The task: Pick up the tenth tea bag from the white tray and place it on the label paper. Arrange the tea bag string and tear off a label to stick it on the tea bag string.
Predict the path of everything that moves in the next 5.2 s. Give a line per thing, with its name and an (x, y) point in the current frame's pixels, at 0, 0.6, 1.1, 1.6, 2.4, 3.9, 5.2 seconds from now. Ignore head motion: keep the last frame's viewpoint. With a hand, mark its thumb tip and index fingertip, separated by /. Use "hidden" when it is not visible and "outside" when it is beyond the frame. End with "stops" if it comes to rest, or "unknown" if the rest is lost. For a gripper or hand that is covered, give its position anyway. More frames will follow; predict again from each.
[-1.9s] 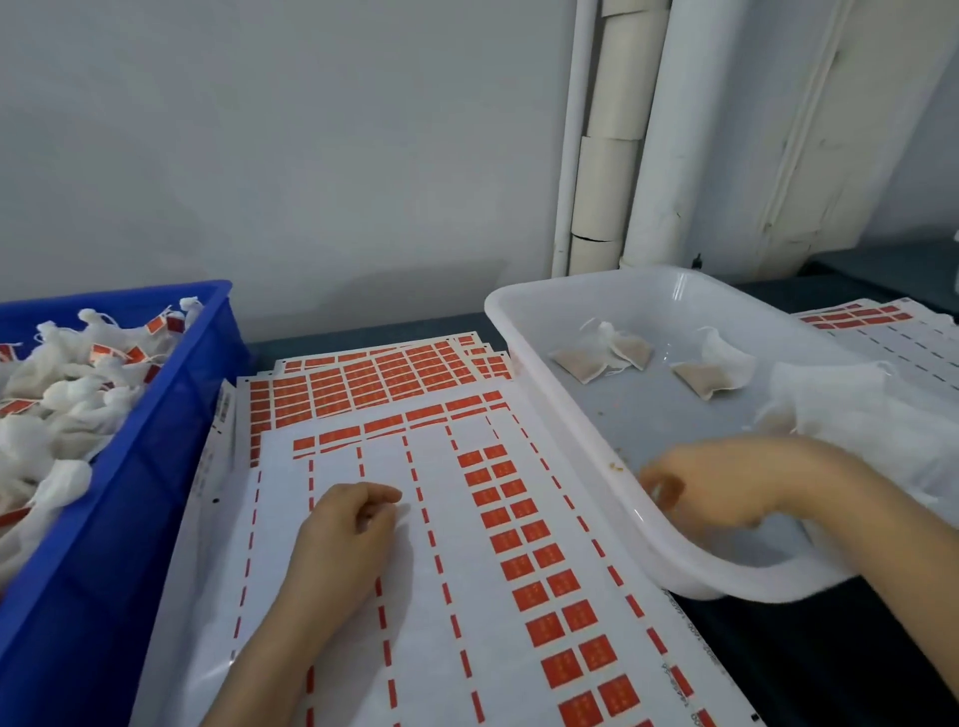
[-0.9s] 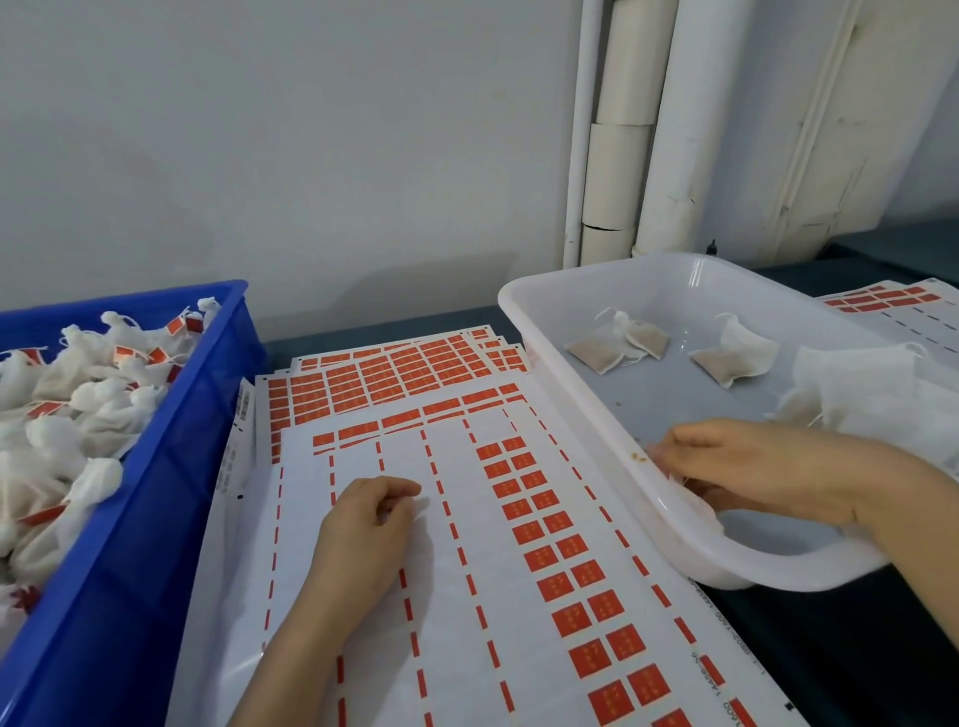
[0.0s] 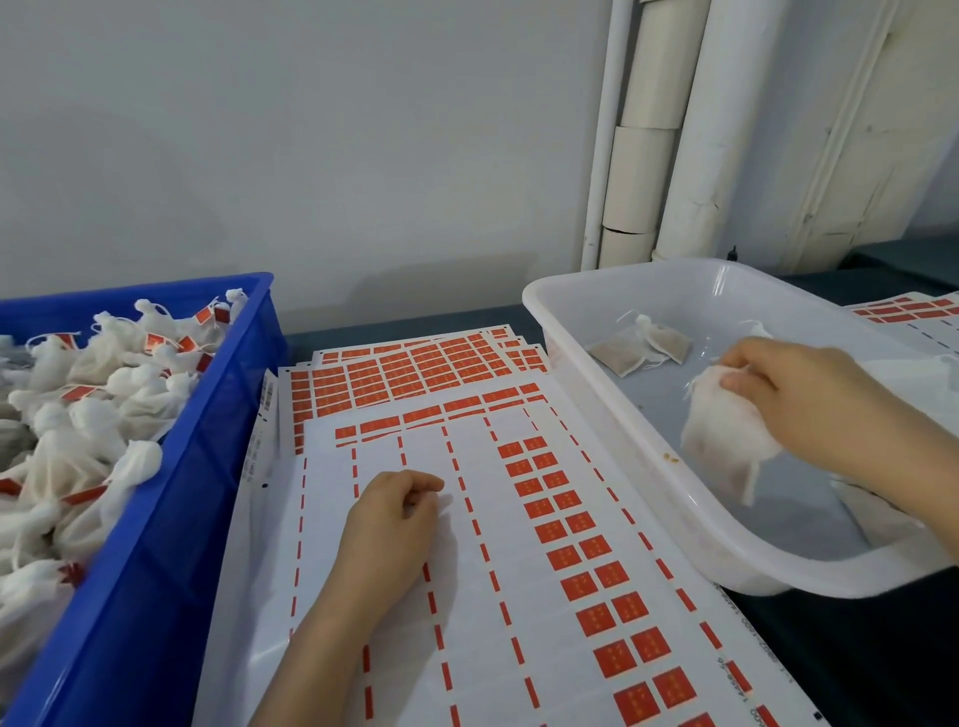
white drawstring tea bag: (728, 432) (479, 428) (446, 464) (436, 475) (433, 495) (418, 497) (416, 480)
left hand: (430, 484)/(443, 473) (512, 476)/(449, 394) (454, 446)/(443, 438) (437, 439)/(430, 444) (444, 443)/(449, 440) (447, 454)/(454, 449) (405, 434)/(423, 478)
right hand: (723, 365)/(710, 374) (482, 350)/(480, 367) (479, 391)/(472, 411) (469, 438)/(460, 432) (453, 444)/(456, 441) (484, 415)/(464, 413) (415, 488)/(418, 486)

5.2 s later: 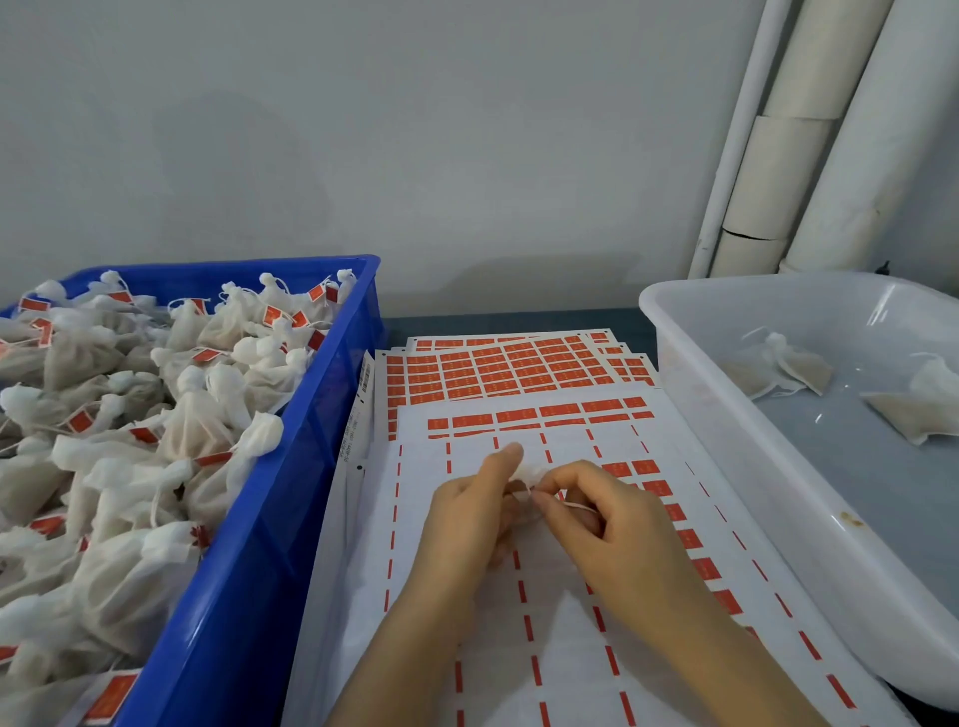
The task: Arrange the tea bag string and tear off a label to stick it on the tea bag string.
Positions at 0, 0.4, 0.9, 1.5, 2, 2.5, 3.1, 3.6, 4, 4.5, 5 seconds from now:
white drawstring tea bag: (523, 492) (495, 479) (520, 491) (517, 491) (516, 496) (527, 501) (552, 530) (557, 533) (546, 519) (536, 511) (547, 543)
left hand: (512, 439)/(528, 489) (510, 472)/(504, 456) (510, 472)/(519, 470) (499, 476)/(512, 492) (528, 469)/(539, 461) (530, 452)/(545, 444) (551, 482)/(565, 491) (559, 485)/(585, 491) (540, 469)/(566, 476) (525, 454)/(540, 449) (536, 454)/(543, 454)
right hand: (523, 501)/(531, 501) (514, 513)/(515, 502) (518, 520)/(520, 520) (531, 521)/(546, 514) (533, 514)/(539, 504) (535, 491)/(539, 481) (561, 485)/(553, 470) (558, 474)/(546, 451) (565, 470)/(552, 444) (565, 468)/(549, 449) (553, 467)/(547, 455)

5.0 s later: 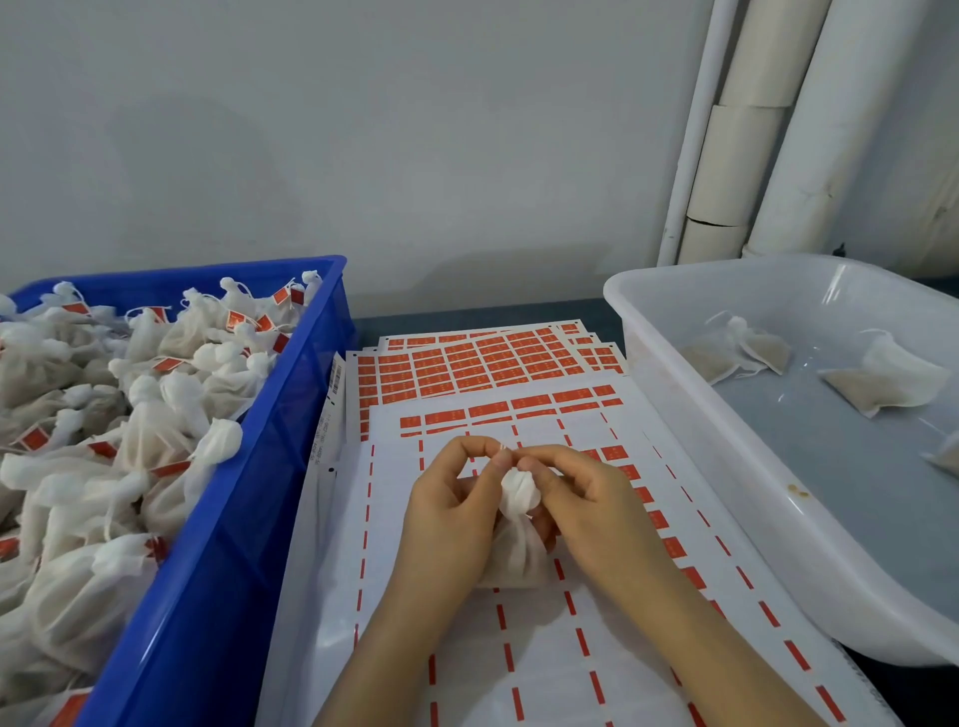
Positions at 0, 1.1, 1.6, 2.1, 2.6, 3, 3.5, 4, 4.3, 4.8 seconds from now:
white drawstring tea bag: (515, 532) (533, 502) (528, 507) (522, 514) (527, 525) (541, 560) (553, 577) (573, 599) (573, 595) (583, 595)
left hand: (503, 446)/(509, 445) (561, 489)/(553, 450) (538, 485)/(539, 448) (539, 483)/(525, 428) (546, 493)/(550, 436) (560, 483)/(562, 494) (578, 498)/(577, 533) (576, 517)/(602, 546) (580, 518)/(606, 543) (608, 541)/(595, 518)
right hand: (519, 457)/(512, 446) (554, 452)/(532, 447) (574, 437)/(555, 439) (589, 430)/(574, 416) (592, 421)/(579, 404) (580, 419)/(565, 418) (574, 424)/(561, 426) (568, 431)/(552, 436) (578, 421)/(567, 429) (582, 424)/(558, 435)

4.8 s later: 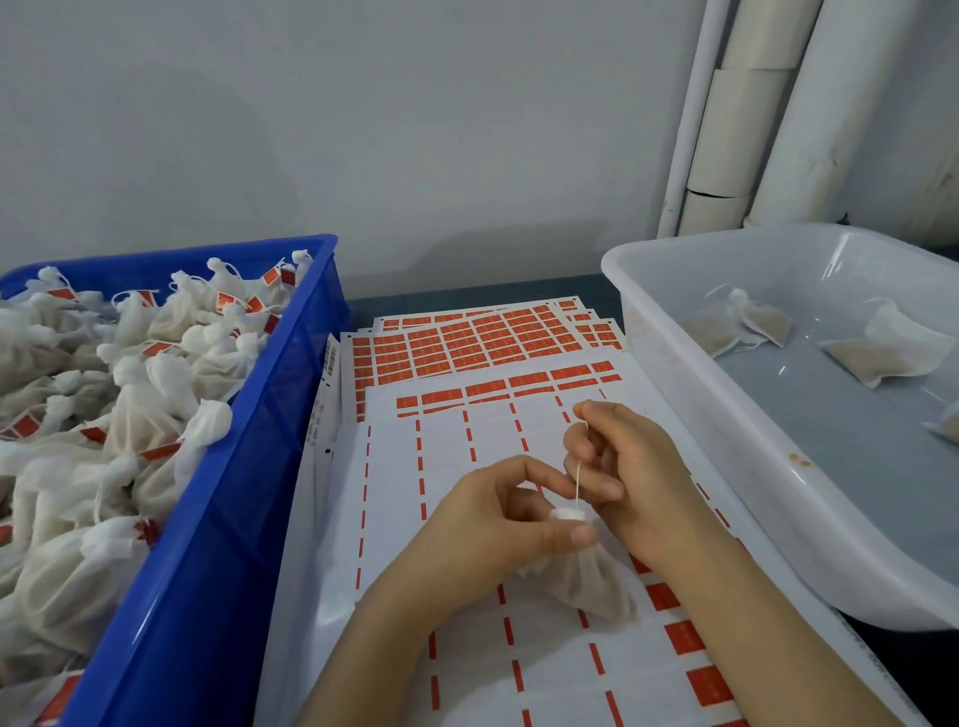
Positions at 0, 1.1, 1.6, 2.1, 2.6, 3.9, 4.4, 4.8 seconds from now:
white drawstring tea bag: (581, 570) (572, 578) stops
left hand: (607, 515)/(593, 493) (549, 475)/(557, 476) (521, 439)/(543, 426) (501, 425)/(518, 437) (501, 429)/(516, 435) (505, 451)/(519, 459) (504, 457)/(518, 467) (502, 457)/(518, 469)
right hand: (579, 399)/(555, 411) (568, 394)/(560, 398) (528, 427)/(530, 416) (573, 428)/(593, 398) (560, 437)/(580, 410) (572, 429)/(584, 409) stops

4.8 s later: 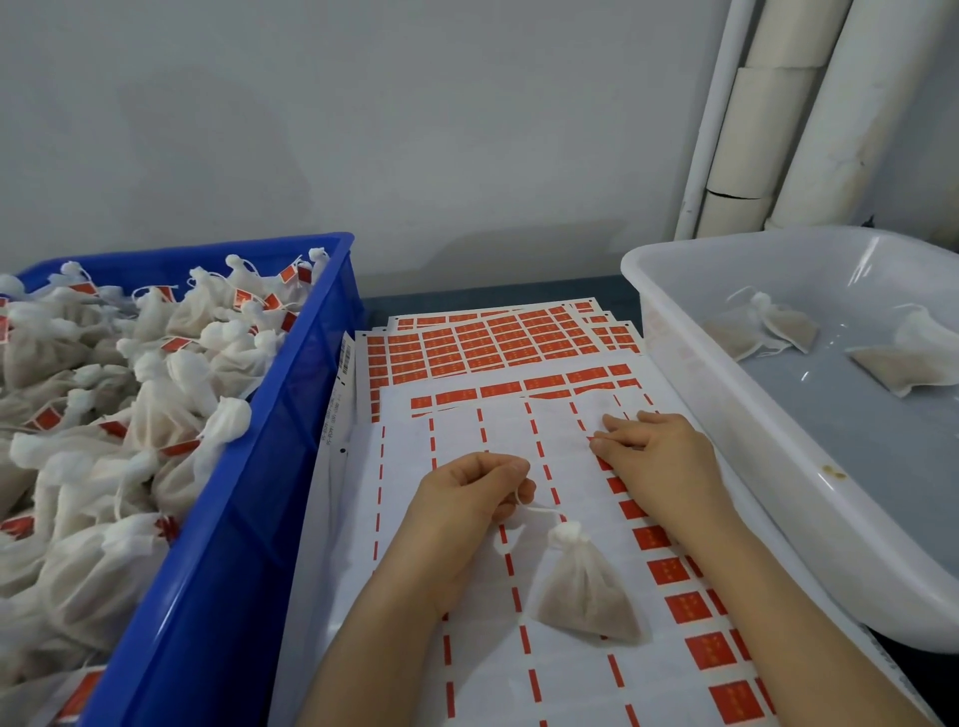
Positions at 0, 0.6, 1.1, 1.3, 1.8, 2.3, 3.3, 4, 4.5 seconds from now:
white drawstring tea bag: (584, 591) (584, 590) (589, 597) (592, 609) (593, 611) (592, 612) (588, 608) (569, 565) (569, 565)
left hand: (519, 460)/(535, 473) (522, 460)/(533, 471) (575, 450)/(581, 446) (577, 473)/(575, 469) (566, 453)/(567, 470) (562, 450)/(558, 459) (561, 452)/(560, 458) (546, 416)/(563, 415) (609, 432)/(603, 413)
right hand: (593, 432)/(606, 416) (598, 426)/(604, 413) (578, 444)/(598, 407) (582, 449)/(592, 420) (583, 447)/(588, 428) (572, 459)/(581, 432) (606, 437)/(614, 406) (619, 386)/(614, 391) (614, 420)/(627, 405)

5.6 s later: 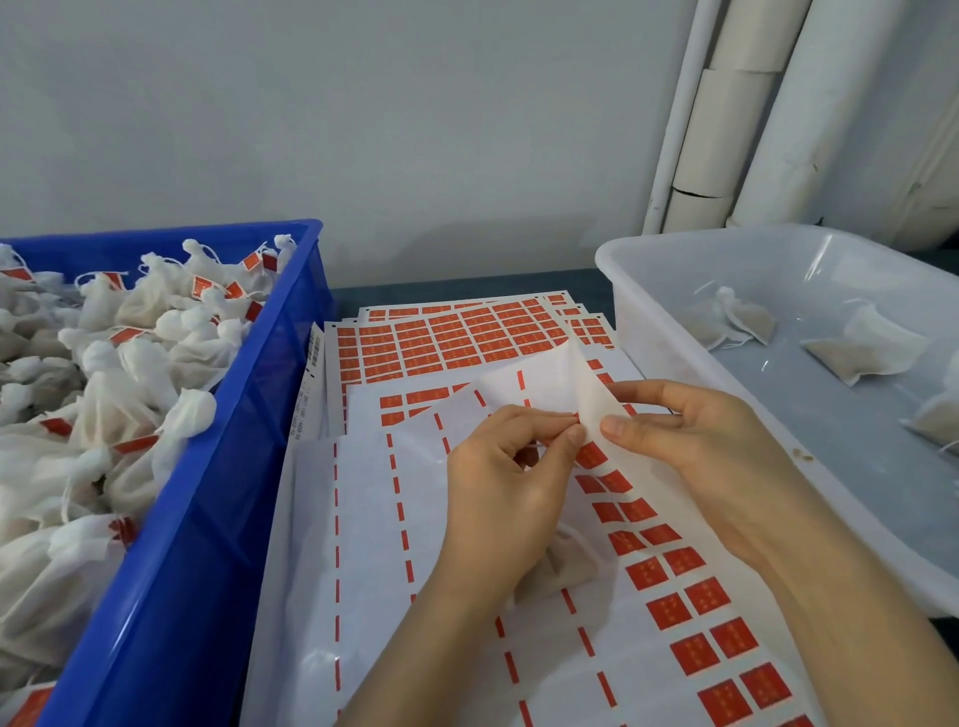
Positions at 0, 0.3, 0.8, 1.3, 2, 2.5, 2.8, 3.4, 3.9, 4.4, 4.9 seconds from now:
white drawstring tea bag: (560, 561) (560, 561) (560, 561) (560, 561) (560, 561) (560, 561) (560, 561) (551, 546) stops
red two-panel sticker label: (574, 421) (564, 415) (536, 413) (523, 390) (594, 379) (572, 328) (567, 341) (572, 338) (540, 411) stops
left hand: (586, 424)/(596, 418) (573, 416)/(574, 418) (528, 407)/(530, 413) (502, 384)/(510, 393) (498, 395)/(506, 371) (530, 403)/(497, 345) (546, 418)/(526, 360) (547, 425)/(558, 422) (510, 404)/(528, 403) (526, 405)/(539, 396) (523, 410)/(543, 403)
right hand: (588, 413)/(605, 393) (592, 403)/(604, 368) (604, 419)/(624, 387) (521, 416)/(541, 405) (583, 387)/(583, 381) (547, 405)/(563, 342) (542, 409)/(560, 342) (548, 401)/(569, 343) (554, 408)/(544, 405) (541, 412)/(539, 398) (544, 413)/(539, 410)

